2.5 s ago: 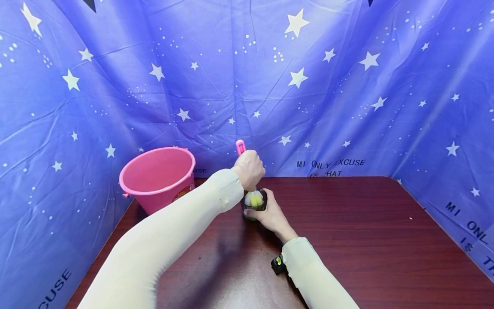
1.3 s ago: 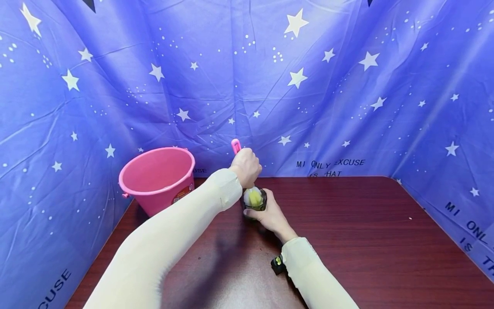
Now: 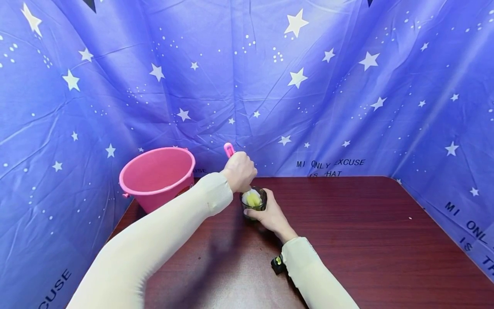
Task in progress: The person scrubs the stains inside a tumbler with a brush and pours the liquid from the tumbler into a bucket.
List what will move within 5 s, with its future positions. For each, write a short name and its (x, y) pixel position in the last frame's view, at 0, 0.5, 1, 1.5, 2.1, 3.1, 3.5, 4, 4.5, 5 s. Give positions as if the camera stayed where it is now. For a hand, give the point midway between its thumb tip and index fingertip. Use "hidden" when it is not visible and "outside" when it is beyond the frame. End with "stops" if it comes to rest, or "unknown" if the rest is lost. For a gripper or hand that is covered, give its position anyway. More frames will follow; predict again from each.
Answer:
pink-handled sponge brush: (242, 177) (242, 176) (242, 174) (242, 174) (241, 173) (240, 171) (238, 172) (233, 171) (229, 171) (224, 174)
left hand: (252, 182) (253, 181) (254, 179) (253, 176) (252, 174) (252, 173) (249, 173) (244, 173) (240, 173) (236, 178)

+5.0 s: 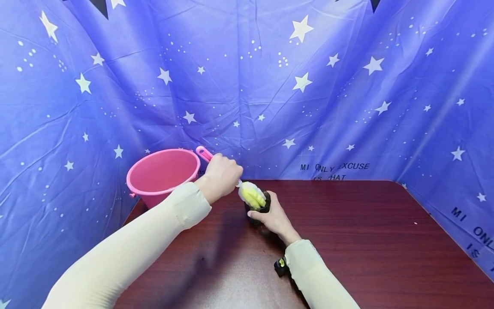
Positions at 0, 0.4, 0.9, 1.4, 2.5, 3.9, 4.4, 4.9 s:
pink-handled sponge brush: (228, 176) (225, 179) (223, 182) (220, 186) (215, 194) (212, 202) (212, 206) (211, 210)
left hand: (241, 180) (237, 182) (236, 186) (233, 189) (226, 195) (221, 204) (220, 207) (219, 211)

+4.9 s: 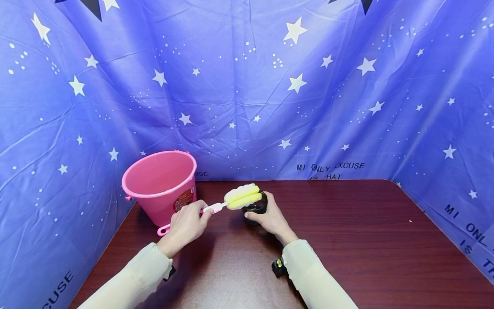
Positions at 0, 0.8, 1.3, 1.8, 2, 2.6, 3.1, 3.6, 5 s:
pink-handled sponge brush: (208, 211) (205, 217) (203, 220) (200, 222) (198, 223) (195, 225) (194, 227) (194, 231) (194, 239)
left hand: (216, 212) (213, 218) (209, 221) (206, 224) (204, 225) (201, 227) (198, 231) (197, 235) (196, 243)

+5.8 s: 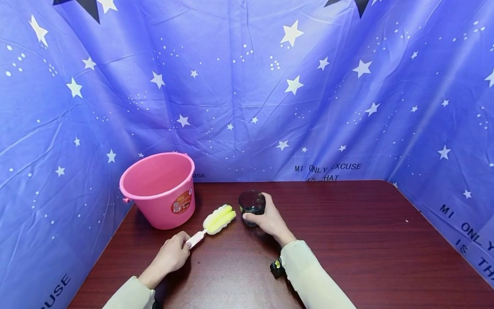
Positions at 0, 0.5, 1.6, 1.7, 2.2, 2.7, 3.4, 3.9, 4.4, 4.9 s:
left hand: (195, 245) (196, 248) (197, 248) (197, 248) (194, 244) (187, 235) (175, 220) (161, 212) (151, 208) (148, 203)

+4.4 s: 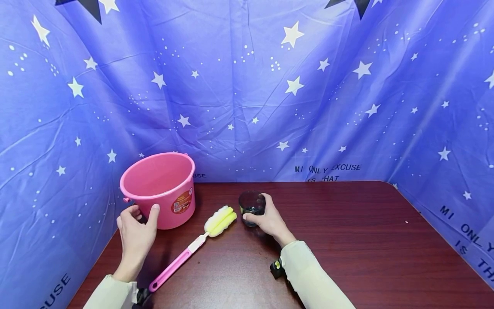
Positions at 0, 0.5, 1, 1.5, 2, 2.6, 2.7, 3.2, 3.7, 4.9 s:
dark glass tumbler: (252, 208) (253, 208) (252, 208) (253, 208) (253, 208) (253, 208) (253, 208) (254, 208) (253, 205) (251, 191)
right hand: (258, 205) (258, 205) (258, 205) (259, 205) (259, 205) (258, 205) (258, 205) (259, 206) (259, 203) (255, 188)

